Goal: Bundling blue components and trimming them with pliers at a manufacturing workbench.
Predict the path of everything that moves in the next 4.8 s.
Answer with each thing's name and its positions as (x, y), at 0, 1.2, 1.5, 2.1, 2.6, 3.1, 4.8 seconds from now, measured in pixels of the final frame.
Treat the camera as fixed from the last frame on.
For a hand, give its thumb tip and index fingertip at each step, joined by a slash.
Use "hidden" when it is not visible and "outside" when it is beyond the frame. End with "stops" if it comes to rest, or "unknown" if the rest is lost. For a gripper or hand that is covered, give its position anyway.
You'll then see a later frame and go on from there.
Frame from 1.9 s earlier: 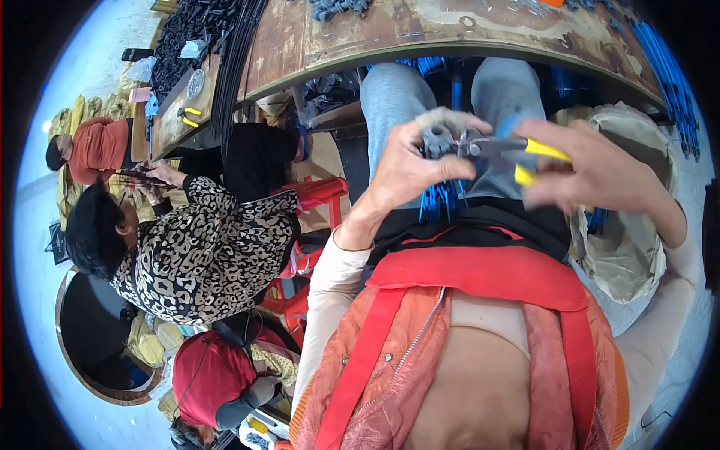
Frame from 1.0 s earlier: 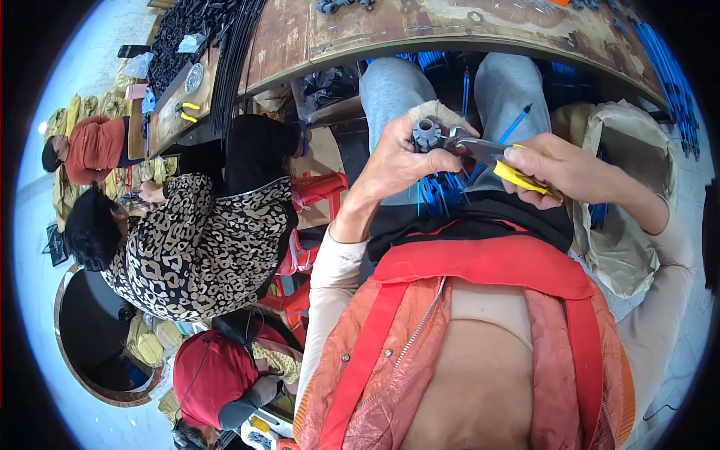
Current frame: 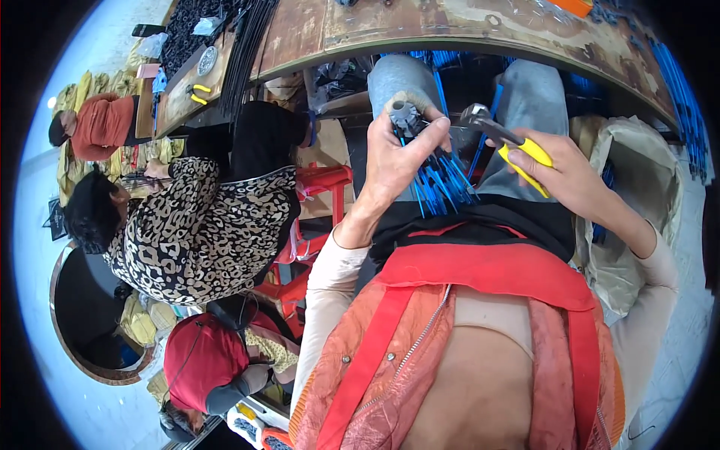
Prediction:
yellow-handled pliers: (509, 142) (521, 145) (512, 132) (484, 159) (464, 173) (476, 185) (594, 44)
bundle of blue umbrella ribs: (430, 163) (438, 167) (442, 167) (419, 179) (411, 186) (415, 192) (427, 72)
left hand: (448, 126)/(440, 121) (477, 167)/(477, 126) (478, 167)/(476, 126) (449, 175)/(458, 133) (440, 180)/(437, 145) (449, 191)/(439, 166) (329, 65)/(346, 62)
right hand: (512, 157)/(500, 149) (544, 186)/(531, 150) (540, 165)/(535, 130) (517, 191)/(523, 166) (475, 192)/(493, 190) (484, 196)/(514, 226) (446, 111)/(426, 88)

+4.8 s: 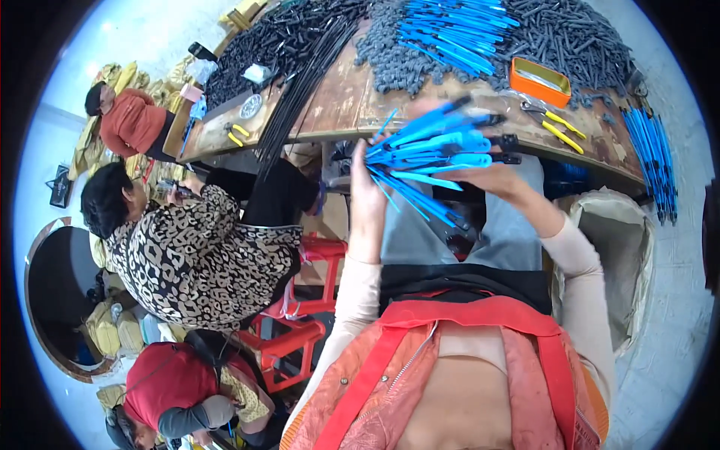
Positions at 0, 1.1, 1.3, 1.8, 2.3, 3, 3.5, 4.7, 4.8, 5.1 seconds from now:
bundle of blue umbrella ribs: (430, 155) (460, 273) (462, 281) (454, 274) (455, 273) (453, 240) (431, 225) (444, 267) stops
gray notched plastic hub: hidden hidden hidden hidden hidden hidden (522, 42) (445, 241) (445, 242) (450, 238)
left hand: (356, 140)/(369, 140) (453, 262)/(451, 256) (451, 271)/(451, 267) (441, 252)/(447, 264) (437, 291)/(441, 258) (441, 245)/(444, 235) (415, 225)/(426, 217) (440, 270)/(440, 248) (439, 271)/(440, 250) (441, 271)/(440, 255)
right hand: (440, 184)/(428, 167) (469, 280)/(468, 255) (478, 292)/(469, 284) (467, 271)/(462, 266) (462, 262)/(458, 261) (466, 261)/(460, 231) (532, 47)/(527, 43) (445, 231)/(449, 233) (446, 232)/(449, 234) (454, 225)/(455, 230)

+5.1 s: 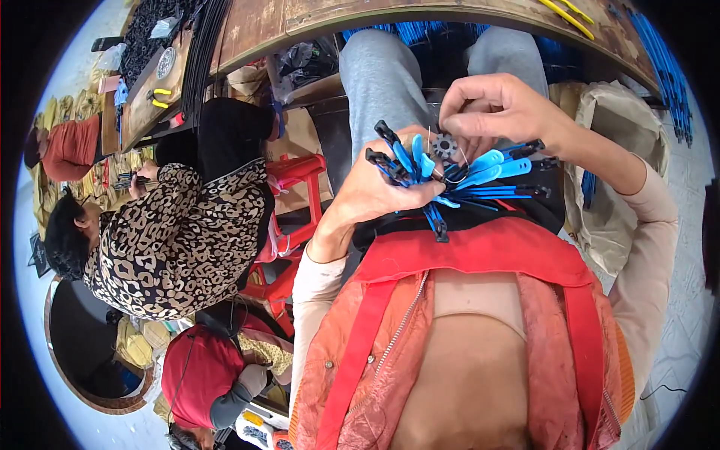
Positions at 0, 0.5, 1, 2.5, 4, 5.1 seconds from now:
bundle of blue umbrella ribs: (450, 180) (456, 181) (451, 188) (431, 145) (429, 141) (423, 83)
gray notched plastic hub: (446, 147) (455, 153) (453, 174) (432, 132) (424, 139) (420, 71)
left hand: (440, 189)/(435, 168) (445, 192)/(444, 171) (441, 198)/(431, 172) (408, 192)/(417, 121) (410, 148)/(407, 120) (430, 89)/(401, 68)
right hand: (450, 130)/(451, 135) (456, 133)/(449, 133) (457, 163)/(451, 157) (430, 154)/(434, 118) (438, 153)/(406, 92) (425, 79)/(427, 55)

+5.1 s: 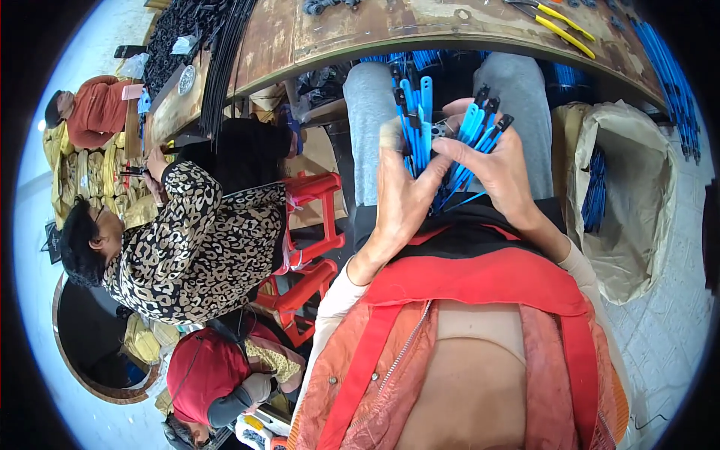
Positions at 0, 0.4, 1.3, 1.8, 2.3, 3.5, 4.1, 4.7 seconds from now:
yellow-handled pliers: (551, 20) (551, 20) (551, 20) (551, 20) (544, 14) (492, 211) (484, 215) (519, 218)
bundle of blue umbrella ribs: (442, 146) (448, 148) (448, 172) (458, 174) (432, 161) (447, 198) (445, 205) (471, 196)
gray notched plastic hub: (441, 130) (455, 142) (437, 173) hidden hidden hidden (438, 200) hidden
left hand: (450, 153)/(421, 124) (456, 161)/(435, 139) (448, 184)/(439, 169) (469, 175)/(451, 150) (454, 150)/(441, 141) (464, 200)/(464, 171) (466, 224)/(465, 183) (487, 222)/(488, 181)
right hand: (444, 145)/(450, 111) (536, 123)/(476, 105) (452, 188)/(449, 184) (561, 74)/(556, 47) (557, 28)/(554, 1) (521, 177)/(485, 147) (516, 186)/(484, 154) (546, 211)/(533, 178)

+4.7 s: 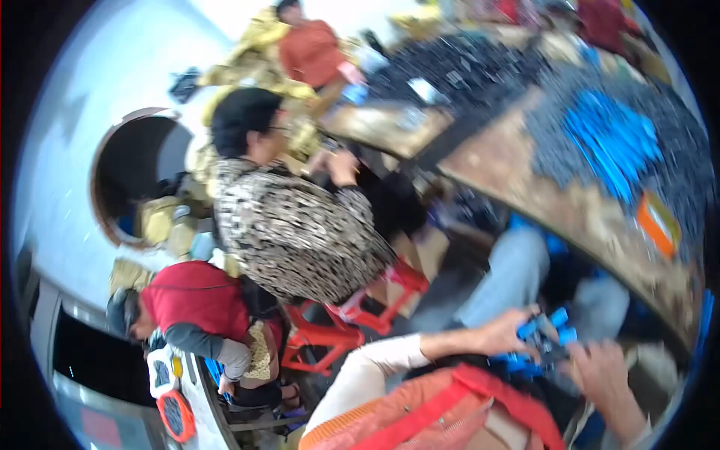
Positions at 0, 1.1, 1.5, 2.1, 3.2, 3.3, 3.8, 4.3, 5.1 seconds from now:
yellow-handled pliers: (566, 360) (560, 358) (556, 355) (562, 349) (534, 356) (537, 358) (541, 323) (638, 254) (638, 254)
bundle of blue umbrella ribs: (534, 343) (524, 326) (522, 320) (526, 324) (508, 331) (509, 331) (484, 302) (579, 289) hidden
left hand: (534, 363)/(548, 340) (533, 341)/(549, 322) (529, 339)/(546, 317) (526, 333)/(540, 324) (510, 359)/(511, 340) (511, 359)/(510, 341) (482, 303)/(485, 290) (553, 219)/(576, 226) (629, 310)/(634, 309)
right hand: (567, 376)/(572, 352) (553, 369)/(552, 357) (554, 364)/(551, 354) (553, 367)/(565, 338) (528, 367)/(539, 387) (531, 367)/(539, 387) (539, 336)/(553, 326) (591, 318)/(606, 262) unknown

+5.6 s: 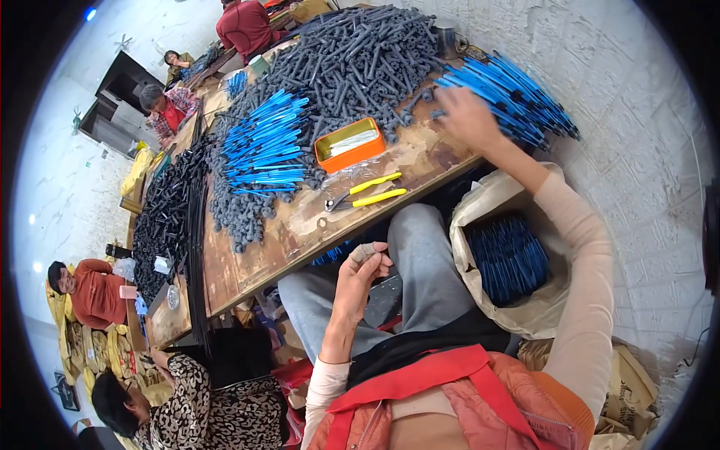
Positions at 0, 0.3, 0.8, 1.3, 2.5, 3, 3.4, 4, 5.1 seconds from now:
blue folding umbrella rib: hidden hidden hidden hidden (290, 168) (285, 192) (294, 269) (273, 257) (283, 260)
blue folding umbrella rib: hidden hidden hidden hidden hidden hidden hidden (284, 177) (286, 273)
left hand: (377, 257)/(384, 248) (375, 261)/(383, 253) (365, 258)/(370, 250) (346, 292)/(351, 281) (325, 287)/(329, 277) (276, 284)/(274, 273) (256, 252)/(257, 247) (257, 261)/(256, 255) (252, 248)/(253, 240)
right hand: (446, 120)/(450, 91) (429, 104)/(425, 87) (435, 98)/(422, 85) (398, 98)/(392, 85) (256, 178)/(264, 170) (253, 183)/(260, 177) (277, 260)/(282, 256) (253, 178)/(254, 173) (253, 186)/(257, 181)

